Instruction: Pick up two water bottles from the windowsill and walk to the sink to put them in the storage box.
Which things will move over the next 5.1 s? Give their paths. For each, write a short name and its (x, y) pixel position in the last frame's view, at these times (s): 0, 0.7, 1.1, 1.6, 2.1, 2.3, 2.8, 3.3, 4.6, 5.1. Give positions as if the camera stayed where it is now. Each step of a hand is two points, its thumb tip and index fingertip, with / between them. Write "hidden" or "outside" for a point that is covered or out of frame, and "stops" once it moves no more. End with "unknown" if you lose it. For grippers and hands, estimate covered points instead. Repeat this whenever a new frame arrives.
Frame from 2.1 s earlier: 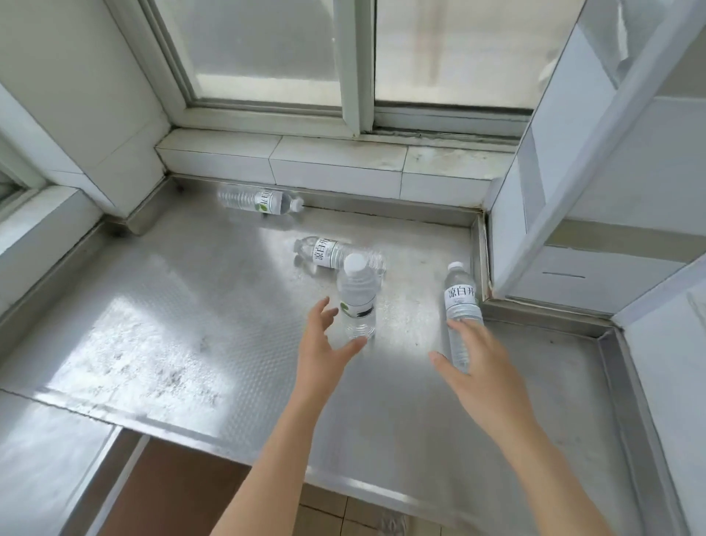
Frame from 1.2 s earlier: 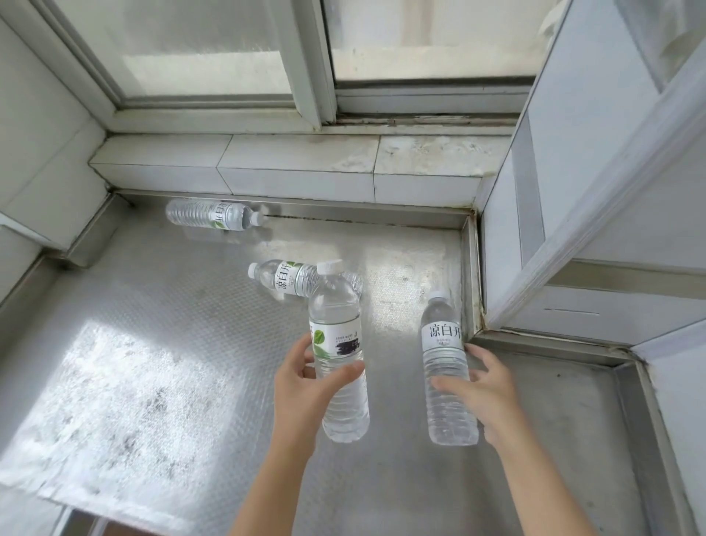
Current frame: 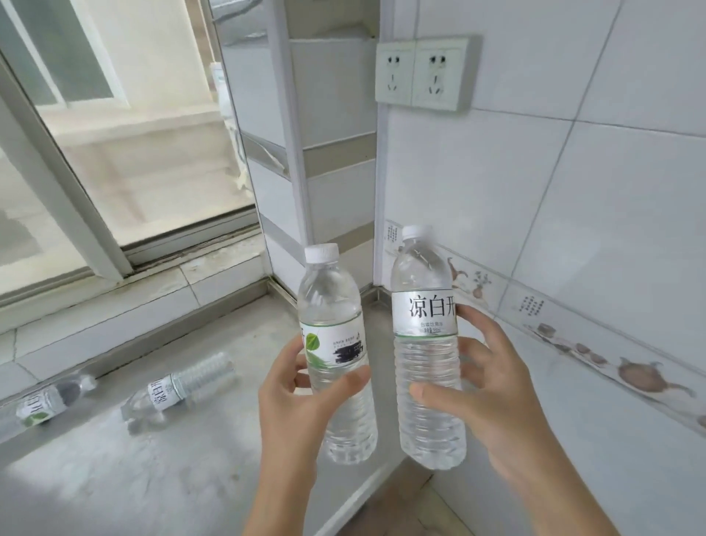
clear water bottle with white cap: (336, 356) outside hidden hidden hidden hidden hidden hidden hidden hidden
clear water bottle with white cap: (427, 348) outside hidden hidden hidden hidden hidden hidden hidden hidden
left hand: (366, 380)/(337, 336) outside unknown
right hand: (414, 401)/(447, 305) outside unknown

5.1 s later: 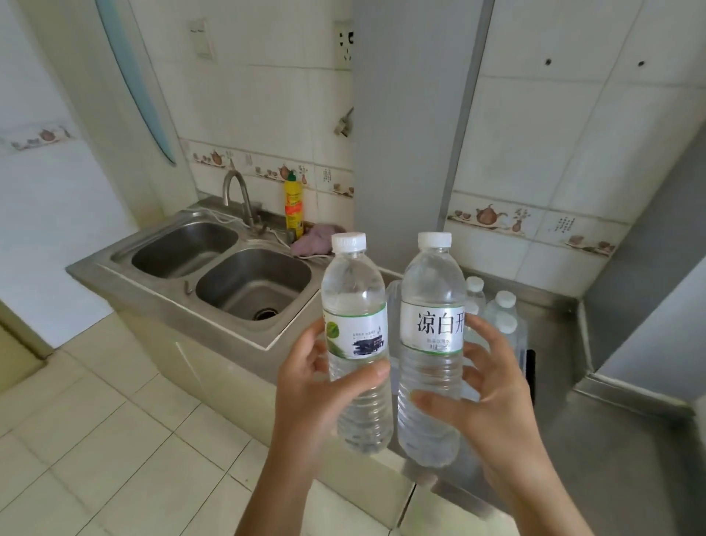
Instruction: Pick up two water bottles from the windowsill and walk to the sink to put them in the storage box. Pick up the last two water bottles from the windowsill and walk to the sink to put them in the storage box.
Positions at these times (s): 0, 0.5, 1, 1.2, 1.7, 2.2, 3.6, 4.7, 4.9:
clear water bottle with white cap: (357, 345) (387, 258) (409, 268) (408, 279) (406, 288) (405, 266) hidden hidden hidden
clear water bottle with white cap: (431, 349) (428, 255) (440, 271) (435, 284) (429, 291) (427, 278) hidden hidden hidden
left hand: (386, 379)/(351, 322) (405, 278)/(375, 241) (415, 291)/(403, 255) (418, 297)/(406, 267) (417, 302)/(408, 276) (419, 266)/(420, 248) outside unknown
right hand: (408, 409)/(454, 319) (409, 271)/(436, 234) (424, 277)/(446, 252) (424, 283)/(441, 267) (424, 295)/(432, 273) (431, 281)/(440, 259) outside unknown

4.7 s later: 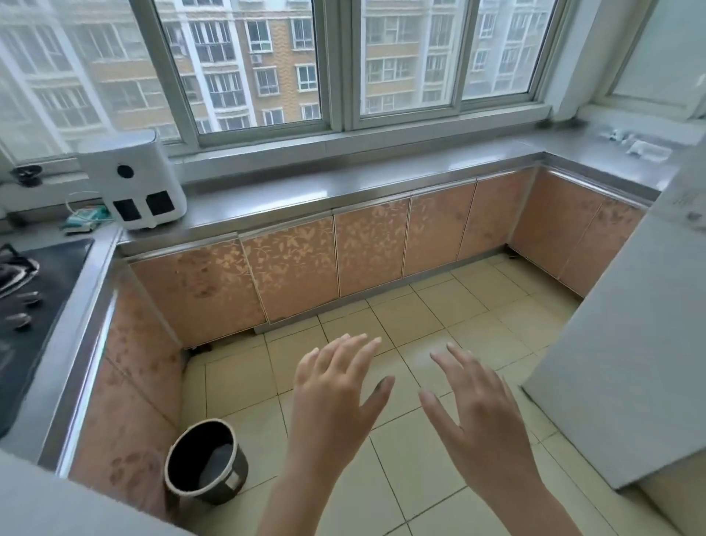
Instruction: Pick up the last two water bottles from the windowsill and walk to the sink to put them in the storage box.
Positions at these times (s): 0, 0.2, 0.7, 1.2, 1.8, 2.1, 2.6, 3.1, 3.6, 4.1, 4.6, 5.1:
clear water bottle with white cap: (646, 150) (646, 150) (646, 150) (646, 150) (646, 150) (646, 150) (646, 150) (646, 150) (646, 150) (635, 140) (633, 136) (649, 129)
clear water bottle with white cap: (614, 136) (614, 136) (614, 136) (614, 136) (614, 136) (614, 136) (614, 136) (614, 136) (614, 136) (614, 136) (611, 138) (629, 125)
left hand: (389, 378)/(377, 344) (418, 307)/(407, 285) (463, 209)/(456, 199) (485, 162)/(483, 159) (537, 143)/(535, 141) (568, 128)/(567, 121) (610, 119)/(607, 115) (632, 120)/(628, 119) (629, 129)/(623, 132) (610, 131)/(618, 123) (604, 139)/(615, 134) (626, 127)/(630, 124)
right hand: (427, 393)/(430, 356) (447, 316)/(447, 296) (485, 212)/(486, 206) (498, 160)/(504, 161) (548, 136)/(555, 139) (581, 124)/(588, 125) (620, 114)/(628, 116) (640, 119)/(646, 123) (644, 150)/(648, 145) (628, 136)/(638, 137) (627, 134)/(639, 133) (642, 125)/(656, 125)

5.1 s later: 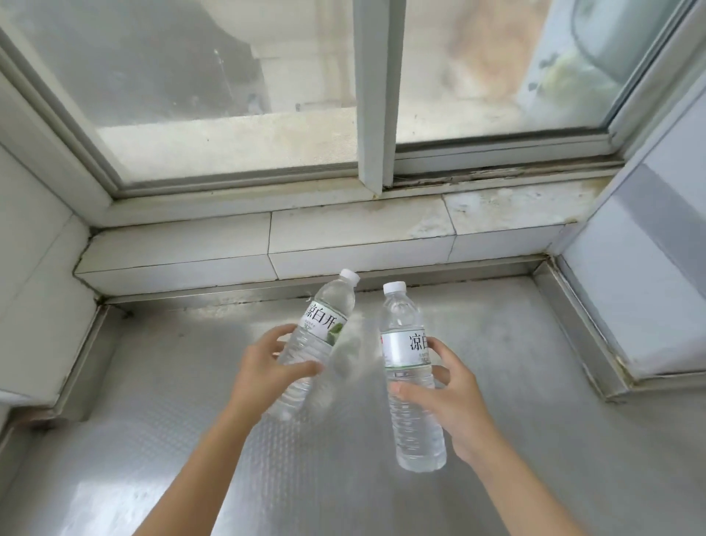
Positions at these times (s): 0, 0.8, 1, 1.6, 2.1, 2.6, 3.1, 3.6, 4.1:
clear water bottle with white cap: (410, 377) outside outside hidden hidden hidden hidden hidden hidden
clear water bottle with white cap: (312, 345) outside outside hidden hidden hidden hidden hidden hidden
left hand: (323, 373)/(307, 330) outside outside unknown
right hand: (394, 394)/(411, 343) outside unknown

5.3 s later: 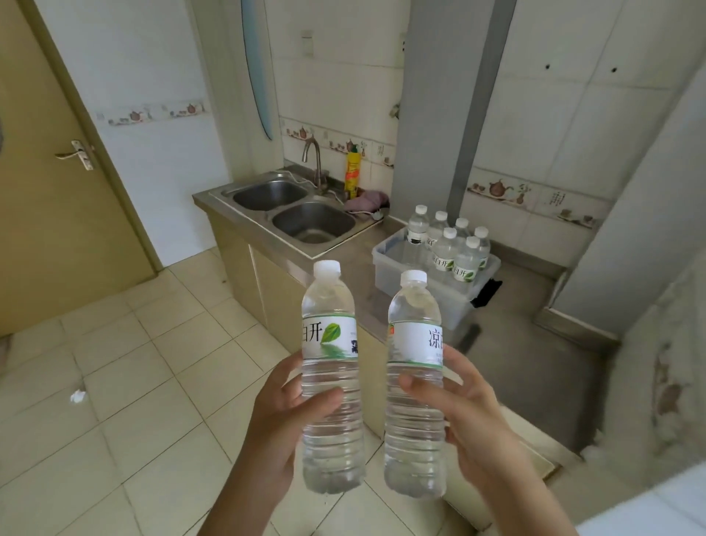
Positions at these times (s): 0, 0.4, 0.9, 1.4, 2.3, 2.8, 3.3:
clear water bottle with white cap: (415, 384) (390, 276) (410, 230) (423, 212) (424, 227) (422, 237) (421, 232)
clear water bottle with white cap: (331, 378) (336, 264) (381, 226) (400, 201) (406, 224) stops
left hand: (344, 413)/(327, 357) (339, 280)/(338, 258) (387, 234)/(379, 224) (401, 215)/(401, 200) (407, 237)/(407, 224) (408, 249)/(411, 222) (411, 242)/(421, 215)
right hand: (399, 393)/(416, 341) (376, 279)/(396, 259) (397, 226)/(425, 216) (408, 218)/(433, 203) (407, 234)/(429, 218) (411, 245)/(429, 223) (414, 239)/(432, 214)

